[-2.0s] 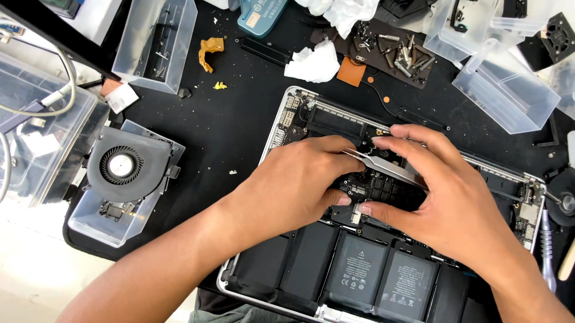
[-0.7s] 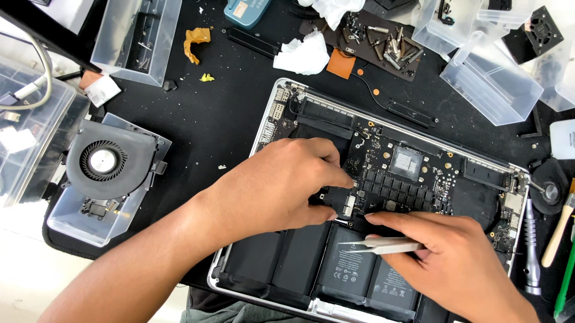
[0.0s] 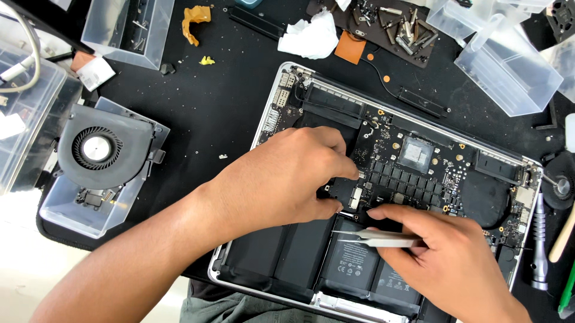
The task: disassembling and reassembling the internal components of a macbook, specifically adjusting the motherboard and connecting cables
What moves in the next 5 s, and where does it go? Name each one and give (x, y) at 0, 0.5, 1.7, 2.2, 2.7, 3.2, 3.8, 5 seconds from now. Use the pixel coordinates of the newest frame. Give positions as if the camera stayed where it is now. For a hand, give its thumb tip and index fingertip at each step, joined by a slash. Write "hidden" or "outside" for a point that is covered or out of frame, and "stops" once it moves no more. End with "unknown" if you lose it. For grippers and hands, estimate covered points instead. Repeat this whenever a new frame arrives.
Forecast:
silver metal tweezers: (381, 239) (386, 241) (437, 253) (447, 261) (441, 253) (441, 252) (440, 254) (433, 245)
black laptop motherboard: (413, 180) (416, 182) (422, 182) (426, 188) (427, 190) (427, 191) (434, 192) (438, 193)
left hand: (330, 203)/(354, 179) (335, 206)/(342, 190) (339, 206)/(354, 183) (337, 214)/(362, 177) (343, 210)/(358, 178) (343, 208)/(359, 177) (343, 206)/(360, 177) (346, 204)/(365, 175)
right hand: (385, 241)/(372, 217) (385, 249)/(376, 238) (452, 270)/(430, 235) (455, 278)/(457, 256) (446, 267)/(447, 250) (445, 265)/(446, 248) (444, 268)/(446, 254) (439, 259)/(439, 245)

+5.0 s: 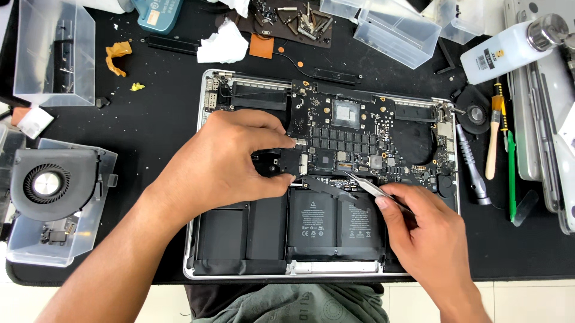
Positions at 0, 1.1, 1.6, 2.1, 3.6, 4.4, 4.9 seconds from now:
silver metal tweezers: (377, 192) (379, 192) (380, 191) (381, 193) (381, 191) (352, 185) (333, 192)
black laptop motherboard: (353, 141) (351, 140) (352, 141) (351, 141) (353, 141) (343, 140) (340, 142)
left hand: (285, 174)/(293, 145) (284, 174)/(291, 147) (287, 176)/(293, 145) (287, 176)/(293, 146) (287, 178)/(292, 148) (284, 183)/(288, 150) (284, 188)/(288, 156)
right hand: (384, 201)/(383, 191) (390, 203)/(388, 189) (389, 203)/(390, 188) (386, 201)/(387, 187) (391, 199)/(390, 187) (362, 175)/(347, 170) (329, 200)/(323, 181)

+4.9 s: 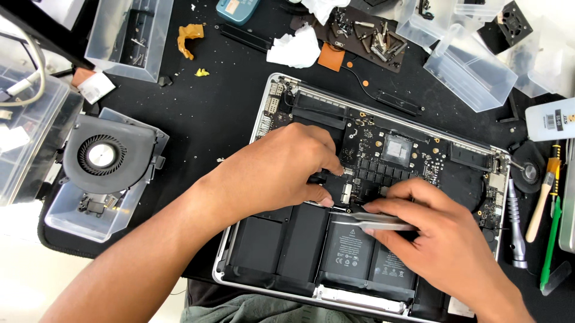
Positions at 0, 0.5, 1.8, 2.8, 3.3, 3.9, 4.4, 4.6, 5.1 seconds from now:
silver metal tweezers: (376, 222) (412, 236) (409, 211) (400, 204) (400, 204) (400, 208) (397, 203) (396, 202) (388, 208)
black laptop motherboard: (397, 173) (397, 174) (402, 178) stops
right hand: (370, 229)/(367, 208) (401, 250)/(407, 226) (400, 223)/(403, 215) (399, 216)/(398, 222) (399, 218)/(401, 228) (397, 219)/(396, 214) (393, 215)/(391, 214) (393, 213)/(394, 215) (384, 214)/(394, 209)

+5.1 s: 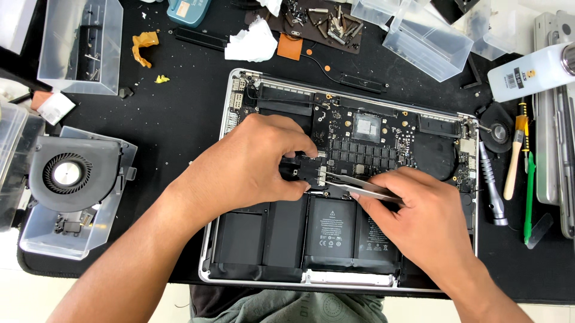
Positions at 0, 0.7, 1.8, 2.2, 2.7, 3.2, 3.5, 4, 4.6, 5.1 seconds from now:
silver metal tweezers: (362, 187) (400, 182) (355, 202) (355, 193) (347, 185) (347, 191) (346, 189) (344, 182) (343, 175) (342, 171)
right hand: (359, 193)/(368, 187) (387, 196)/(394, 185) (363, 197)/(349, 188) (354, 196)/(345, 184) (348, 198)/(346, 186) (337, 207)/(344, 185) (338, 201)/(343, 185) (339, 198)/(347, 187) (343, 190)/(349, 189) (343, 186)/(349, 189)

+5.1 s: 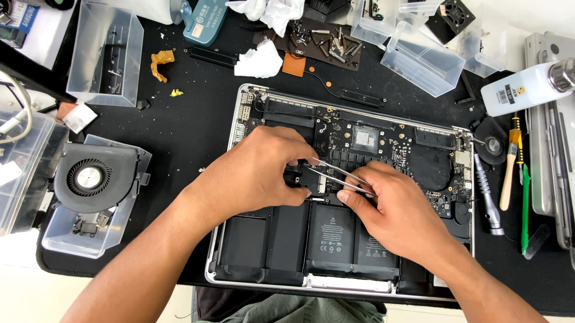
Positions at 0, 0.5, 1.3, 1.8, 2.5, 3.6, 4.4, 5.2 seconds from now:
silver metal tweezers: (341, 178) (343, 177) (405, 167) (375, 172) (352, 185) (339, 198) (343, 220) (346, 219)
left hand: (302, 190)/(317, 170) (302, 190)/(315, 168) (308, 192)/(317, 167) (308, 194)/(320, 167) (304, 192)/(315, 165) (300, 191)/(305, 175) (298, 189)/(311, 168) (303, 192)/(314, 168)
right hand: (343, 193)/(349, 195) (342, 193)/(350, 192) (390, 184)/(395, 182) (363, 199)/(384, 178) (342, 191)/(335, 182) (350, 207)/(344, 211) (350, 225)/(355, 225) (354, 222)/(356, 218)

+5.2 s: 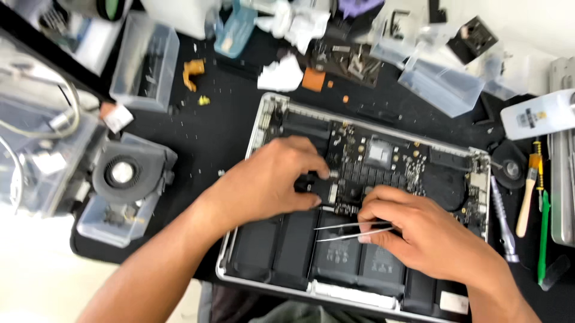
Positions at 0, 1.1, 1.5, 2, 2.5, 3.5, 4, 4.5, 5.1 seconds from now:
silver metal tweezers: (355, 231) (368, 198) (352, 193) (348, 188) (352, 189) (379, 219) (370, 218) (372, 219) (364, 219)
left hand: (314, 201)/(326, 179) (295, 111)/(250, 151) (265, 127)/(273, 165) (235, 130)/(257, 154) (245, 119)/(260, 154) (332, 176)/(315, 174) (338, 201)/(324, 204) (328, 193)/(320, 208) (335, 196)/(329, 207)
right hand: (363, 234)/(364, 231) (366, 213)/(369, 183) (363, 208)/(361, 161) (356, 204)/(353, 143) (359, 203)/(355, 152) (382, 229)/(371, 206) (394, 248)/(388, 219) (392, 252)/(391, 223) (375, 243)/(376, 225)

